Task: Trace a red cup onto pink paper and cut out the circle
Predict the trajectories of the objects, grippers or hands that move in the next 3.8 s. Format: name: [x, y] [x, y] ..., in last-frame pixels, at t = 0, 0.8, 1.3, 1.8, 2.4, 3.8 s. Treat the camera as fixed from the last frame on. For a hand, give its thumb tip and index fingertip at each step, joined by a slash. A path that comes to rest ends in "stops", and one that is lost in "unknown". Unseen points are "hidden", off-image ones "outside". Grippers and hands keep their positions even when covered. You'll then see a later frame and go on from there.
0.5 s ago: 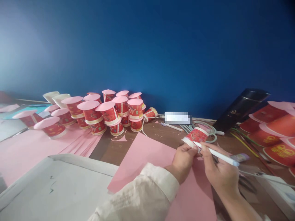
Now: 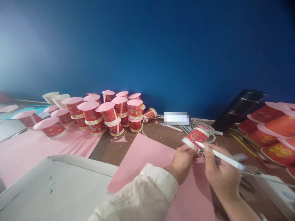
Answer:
red paper cup: [196, 138] [194, 137] [201, 140] [205, 139] [169, 122] [163, 151]
white marker pen: [221, 156] [222, 152] [218, 151] [225, 152] [216, 152] hidden
left hand: [200, 147]/[200, 148] [191, 145]/[192, 141] [197, 150]/[199, 145] [197, 144]/[196, 147] [166, 127]/[164, 126] [151, 155]/[150, 157]
right hand: [207, 148]/[204, 144] [209, 143]/[214, 138] [201, 143]/[210, 136] [207, 144]/[219, 136] [203, 146]/[207, 139] unknown

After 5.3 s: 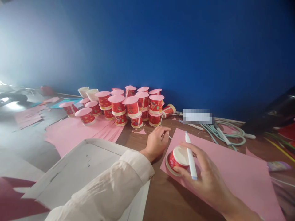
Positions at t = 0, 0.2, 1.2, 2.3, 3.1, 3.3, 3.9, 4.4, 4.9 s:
red paper cup: [178, 160] [176, 160] [182, 162] [179, 165] stops
white marker pen: [190, 157] [187, 158] [244, 178] [191, 192] [187, 192] [187, 192] [193, 188] [199, 186] [205, 180]
left hand: [167, 132]/[171, 130] [168, 132]/[172, 130] [192, 173]/[199, 160] [192, 177]/[194, 160] [192, 174]/[196, 159] [192, 174]/[196, 160] [190, 173]/[195, 159] stops
right hand: [178, 164]/[184, 145] [177, 165]/[181, 146] [226, 166]/[217, 164] [184, 191]/[181, 191] [179, 188]/[177, 190] [179, 188]/[176, 189] [185, 186]/[183, 190] [189, 185]/[186, 185] [194, 179]/[196, 185]

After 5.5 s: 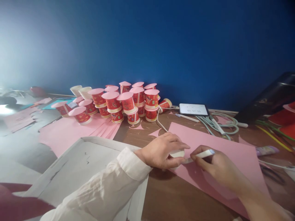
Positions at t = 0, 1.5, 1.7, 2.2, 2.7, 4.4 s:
white marker pen: [203, 155] [195, 138] [192, 135] [184, 131] [173, 129] [155, 133]
right hand: [193, 153]/[194, 159] [187, 140]/[191, 147] [184, 138]/[190, 144] [177, 135]/[180, 140] [170, 135]/[172, 138] [161, 139]/[159, 137]

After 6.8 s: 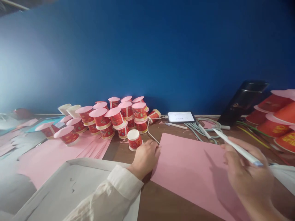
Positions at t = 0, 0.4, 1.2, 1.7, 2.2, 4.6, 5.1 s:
white marker pen: [238, 148] [225, 144] [222, 151] [209, 159] [210, 157] [159, 126] [159, 126]
small lavender marker cap: hidden hidden [180, 132] [180, 140] [184, 143] [154, 131] [154, 131]
pink paper sheet: [196, 170] [196, 170] [196, 170] [196, 170] [196, 170] [202, 172] [209, 162]
left hand: [159, 147]/[158, 150] [167, 129]/[168, 128] [179, 134]/[180, 129] [179, 137]/[179, 137] [182, 139]/[182, 140] [176, 142]/[170, 143] [177, 141]/[175, 142]
right hand: [226, 146]/[227, 138] [218, 146]/[219, 139] [215, 151]/[210, 143] [204, 162]/[200, 154] [205, 160]/[200, 152] unknown

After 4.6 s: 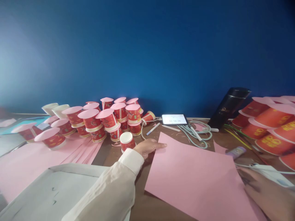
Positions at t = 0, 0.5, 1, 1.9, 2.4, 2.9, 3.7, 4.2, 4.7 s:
pink paper sheet: [194, 175] [200, 164] [179, 140] [182, 139] [165, 128] [162, 126] [164, 127] stops
black-handled scissors: hidden hidden hidden [193, 144] [191, 160] [187, 158] [182, 157] stops
left hand: [169, 145]/[163, 146] [170, 143]/[168, 145] [156, 132]/[159, 132] [166, 142]/[170, 141] [155, 127]/[160, 126] [153, 126]/[158, 123] [156, 128]/[161, 126] [157, 128]/[162, 126] [169, 136]/[169, 135]

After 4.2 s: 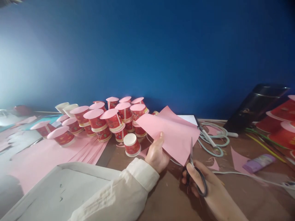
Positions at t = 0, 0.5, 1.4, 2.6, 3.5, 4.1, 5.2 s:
left hand: [163, 132]/[169, 130] [177, 142]/[177, 140] [173, 140]/[179, 142] [171, 139]/[175, 138] [170, 140]/[174, 139] [170, 139]/[174, 138] [169, 140]/[171, 137]

